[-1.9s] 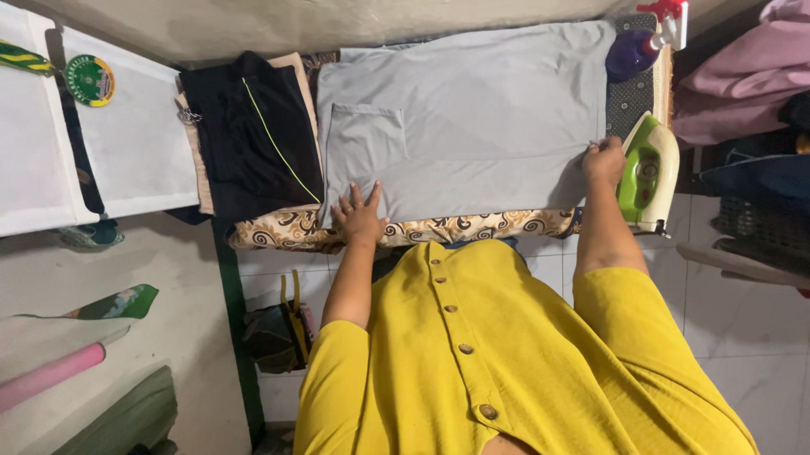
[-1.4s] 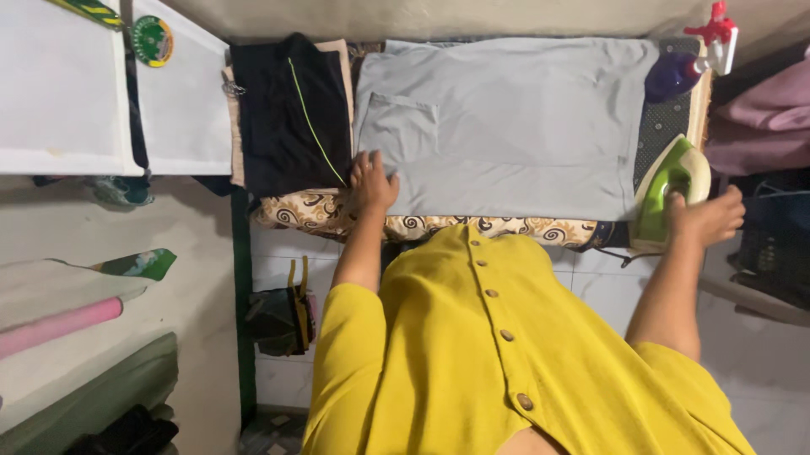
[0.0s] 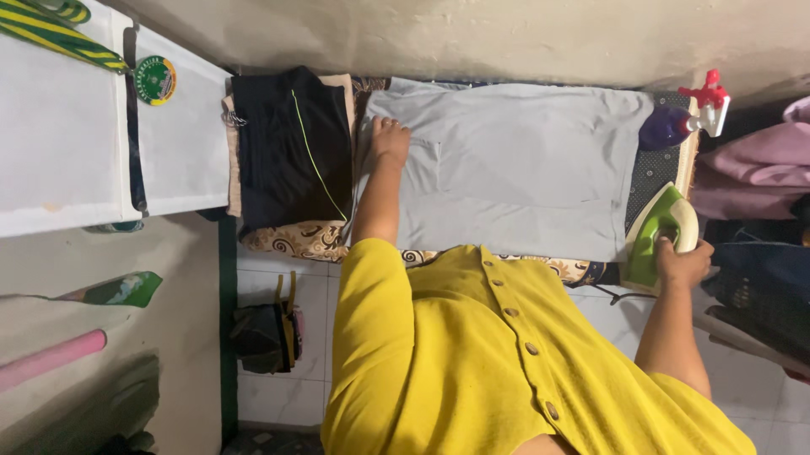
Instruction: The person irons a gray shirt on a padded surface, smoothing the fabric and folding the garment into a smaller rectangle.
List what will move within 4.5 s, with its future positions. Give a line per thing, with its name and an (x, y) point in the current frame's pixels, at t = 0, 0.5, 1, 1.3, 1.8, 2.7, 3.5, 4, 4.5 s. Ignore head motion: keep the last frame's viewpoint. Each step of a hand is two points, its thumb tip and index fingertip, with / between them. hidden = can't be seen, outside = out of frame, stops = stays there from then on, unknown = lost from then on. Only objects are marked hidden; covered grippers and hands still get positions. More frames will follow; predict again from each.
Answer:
light gray shirt: (504, 171) (505, 163) (508, 164) (504, 164) (493, 148) (495, 159) stops
green and white iron: (663, 236) (668, 235) (670, 240) (667, 240) (505, 198) (402, 205) (426, 227) (411, 245) (520, 226)
left hand: (403, 136)/(404, 132) (380, 211)/(390, 197) (376, 205)/(360, 189) (364, 213)/(368, 200) (367, 210)/(356, 204) (354, 202)/(346, 204) (349, 231)/(336, 226) (340, 219)/(335, 222) (340, 222)/(334, 224)
right hand: (661, 231)/(704, 235) (666, 234)/(708, 233) (667, 239)/(705, 238) (667, 243)/(695, 240) (521, 221)/(530, 196) (402, 216)/(407, 197) (435, 242)/(434, 223) (427, 252)/(421, 237) (526, 237)/(533, 220)

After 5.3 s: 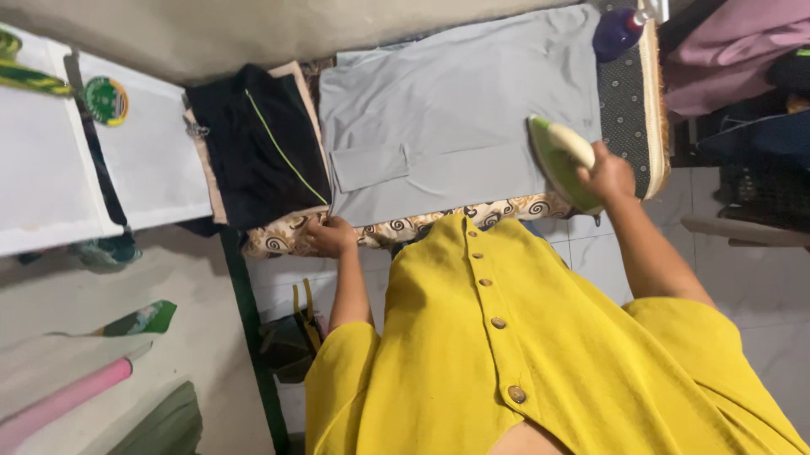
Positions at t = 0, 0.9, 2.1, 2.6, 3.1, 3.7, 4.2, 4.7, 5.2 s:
light gray shirt: (462, 120) (462, 120) (467, 122) (476, 118) (490, 121) (491, 118) (485, 115) stops
green and white iron: (564, 162) (606, 151) (515, 190) (567, 178) (497, 190) (475, 186) (548, 168) (606, 149) (648, 147)
left hand: (336, 213)/(324, 212) (432, 215)/(404, 193) (384, 214)/(382, 219) (382, 211)/(383, 215) (379, 211)/(380, 212) (374, 206)/(377, 207) (369, 210)/(363, 217) (473, 207)/(453, 182) (471, 206)/(454, 182)
right hand: (578, 174)/(591, 155) (624, 157)/(644, 143) (541, 203)/(539, 186) (583, 190)/(582, 169) (519, 195)/(516, 181) (499, 192)/(495, 178) (584, 178)/(580, 159) (631, 153)/(650, 139) (670, 150)/(696, 139)

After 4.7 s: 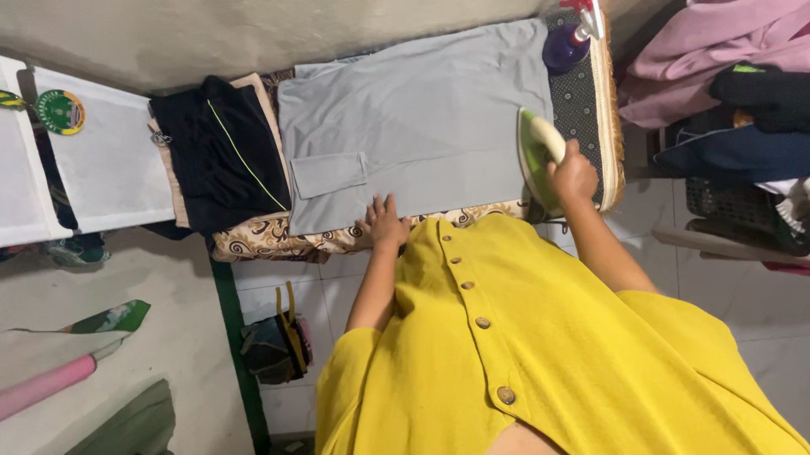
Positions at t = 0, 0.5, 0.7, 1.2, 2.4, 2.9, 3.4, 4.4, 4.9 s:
light gray shirt: (415, 129) (415, 129) (415, 129) (450, 116) (427, 139) (426, 161) (429, 160) (425, 155) (436, 151)
green and white iron: (542, 159) (581, 158) (579, 151) (598, 157) stops
left hand: (409, 217)/(389, 193) (406, 217)/(390, 192) (376, 184)/(366, 176) (307, 73)/(292, 68) (286, 117)/(287, 111) (315, 176)/(304, 182) (315, 184)/(304, 185) (366, 153)/(351, 140) (411, 110)/(415, 100)
right hand: (550, 163)/(567, 149) (589, 160)/(612, 149) (588, 133)/(621, 117) (539, 16)/outside (567, 66)/(579, 50) (547, 129)/(547, 122) (548, 142)/(556, 129) (533, 86)/(545, 67) (550, 72)/(553, 71)

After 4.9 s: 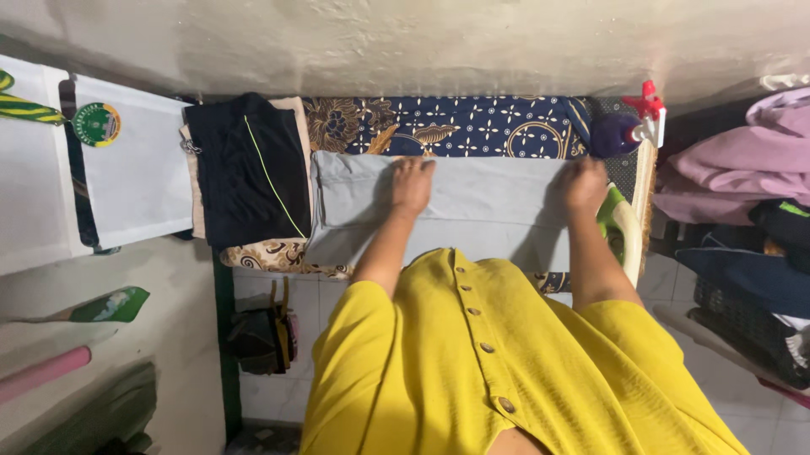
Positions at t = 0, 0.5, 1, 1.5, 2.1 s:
left hand: (425, 172)/(430, 161) (481, 160)/(481, 159) (488, 153)/(491, 155) (487, 178)/(494, 163) (437, 220)/(428, 186)
right hand: (573, 164)/(577, 164) (553, 160)/(552, 155) (548, 160)/(554, 157) (501, 194)/(511, 165) (528, 228)/(563, 204)

